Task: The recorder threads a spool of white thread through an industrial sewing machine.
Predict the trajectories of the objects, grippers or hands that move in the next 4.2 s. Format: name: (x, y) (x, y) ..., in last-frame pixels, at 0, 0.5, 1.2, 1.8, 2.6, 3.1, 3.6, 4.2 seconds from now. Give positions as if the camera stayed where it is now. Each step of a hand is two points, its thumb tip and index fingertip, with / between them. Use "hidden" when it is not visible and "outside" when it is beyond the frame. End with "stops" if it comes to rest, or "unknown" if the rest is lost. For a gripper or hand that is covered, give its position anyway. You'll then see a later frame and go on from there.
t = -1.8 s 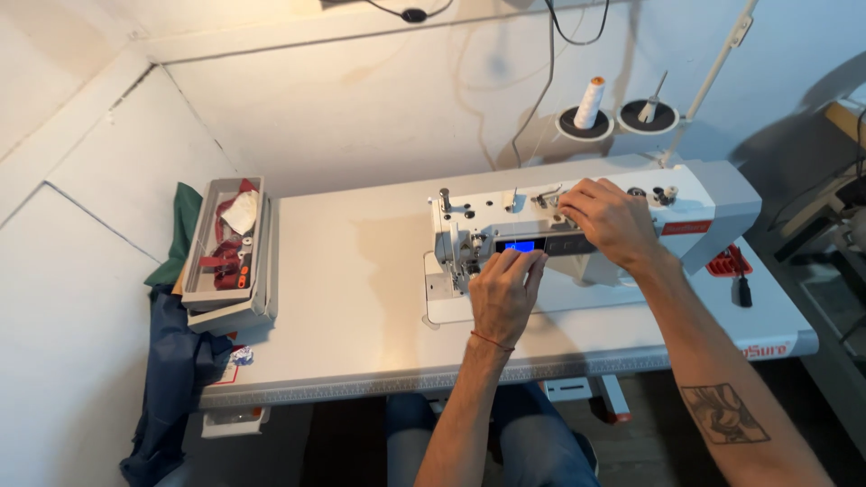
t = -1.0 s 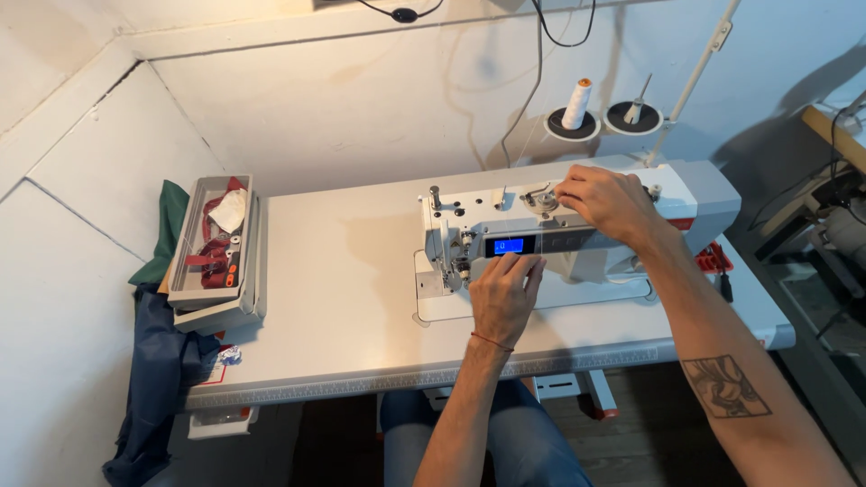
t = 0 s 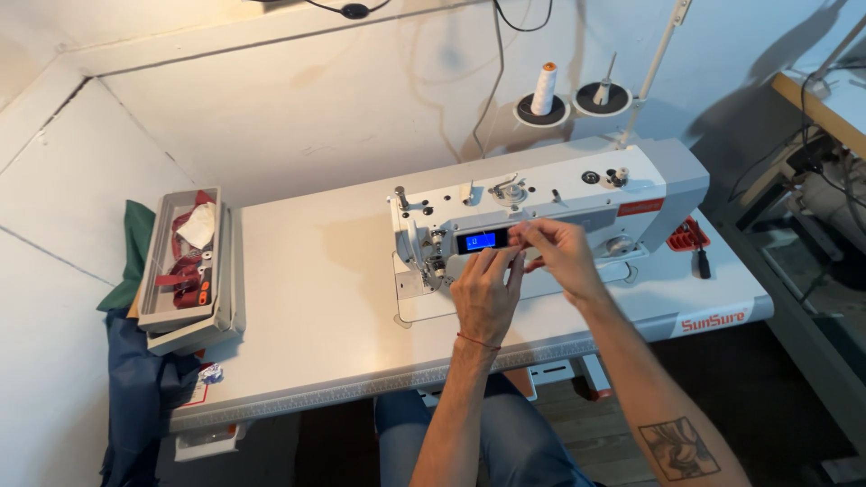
right hand: (526, 230)/(517, 232) (527, 233)/(517, 240) (534, 198)/(531, 179) (533, 185)/(528, 177) (532, 240)/(525, 252) (530, 240)/(522, 254) (524, 218)/(507, 193) (547, 213)/(537, 213)

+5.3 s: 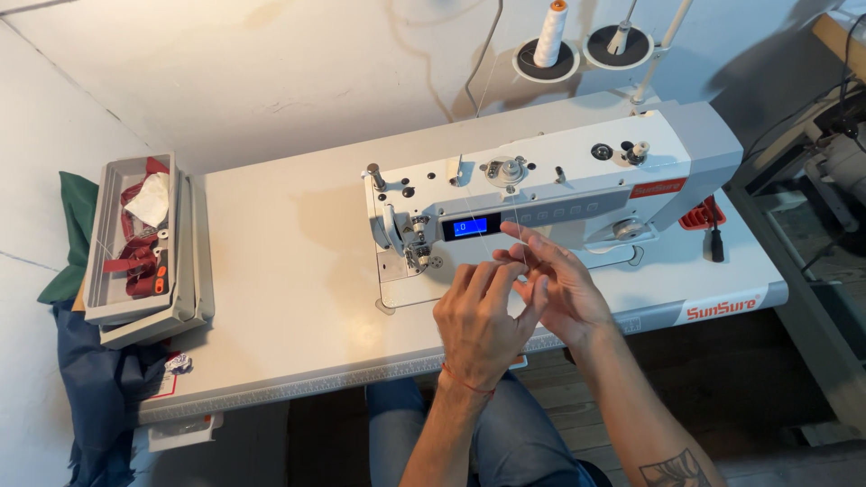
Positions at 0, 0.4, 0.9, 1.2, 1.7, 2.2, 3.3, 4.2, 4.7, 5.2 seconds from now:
white thread: (521, 243) (525, 251) (525, 250) (521, 253) (522, 252) (520, 252) (521, 251) (529, 266) (532, 268) (536, 269)
left hand: (540, 280)/(520, 270) (542, 290)/(524, 278) (539, 292)/(522, 283) (538, 294)/(520, 283) (542, 295)/(522, 284) (542, 295)/(521, 285) (544, 295)/(522, 287) (543, 316)/(525, 307) (532, 321)/(523, 319) (534, 328)/(522, 324)
right hand: (539, 239)/(511, 229) (540, 256)/(535, 235) (530, 269)/(548, 221) (531, 268)/(546, 220) (532, 268)/(549, 220) (532, 269)/(548, 218) (532, 270)/(546, 222) (545, 272)/(525, 285) (549, 288)/(536, 307) (550, 297)/(539, 307)

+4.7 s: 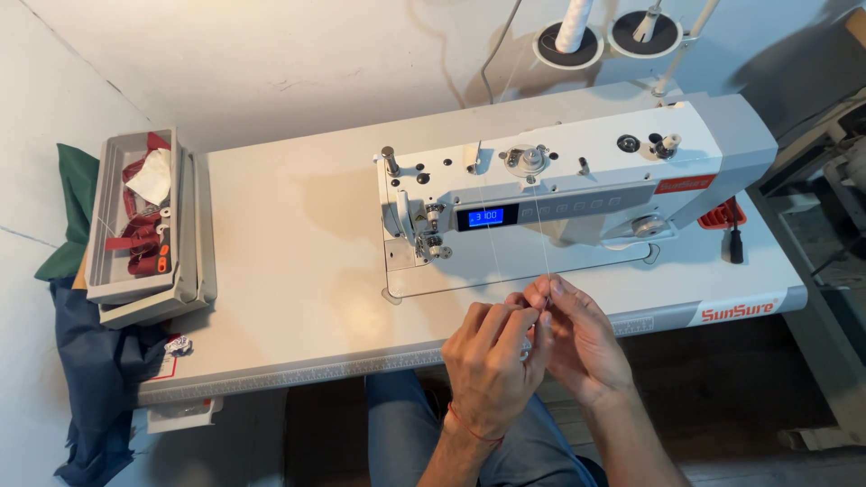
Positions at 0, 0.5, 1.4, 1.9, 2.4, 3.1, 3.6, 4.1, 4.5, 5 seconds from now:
left hand: (545, 314)/(535, 312) (547, 321)/(534, 317) (524, 318)/(508, 300) (365, 184)/(386, 177) (550, 338)/(529, 307) (548, 355)/(534, 356) (548, 365)/(533, 366) (549, 371)/(534, 373) stops
right hand: (562, 280)/(548, 300) (562, 289)/(550, 300) (562, 295)/(551, 304) (562, 299)/(551, 312) (563, 299)/(553, 309) (568, 319)/(554, 334) (564, 332)/(553, 345) (565, 338)/(554, 353) stops

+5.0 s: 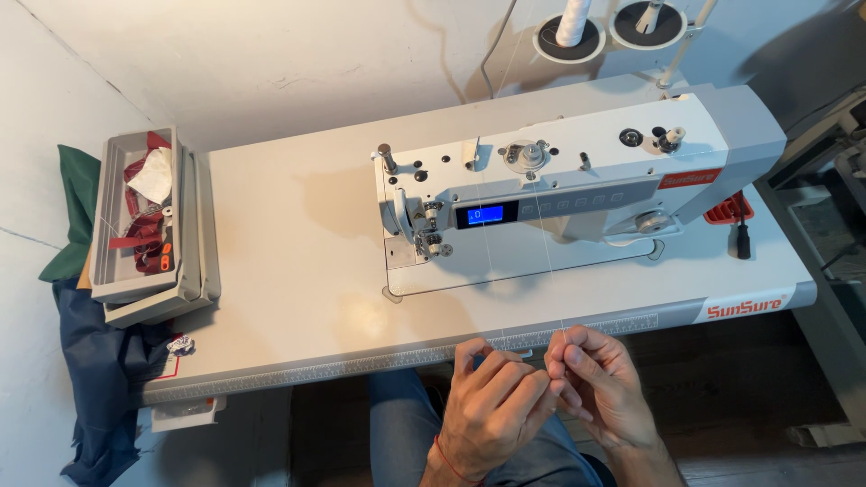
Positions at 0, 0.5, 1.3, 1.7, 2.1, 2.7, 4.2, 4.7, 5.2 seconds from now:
left hand: (560, 382)/(542, 386) (561, 384)/(545, 388) (566, 394)/(549, 396) (570, 400)/(552, 398) (569, 402)/(551, 400) (568, 403)/(550, 405) (567, 406)/(549, 411) stops
right hand: (574, 344)/(563, 358) (577, 347)/(566, 360) (584, 362)/(569, 370) (589, 369)/(576, 376) (590, 372)/(572, 378) (589, 375)/(571, 380) stops

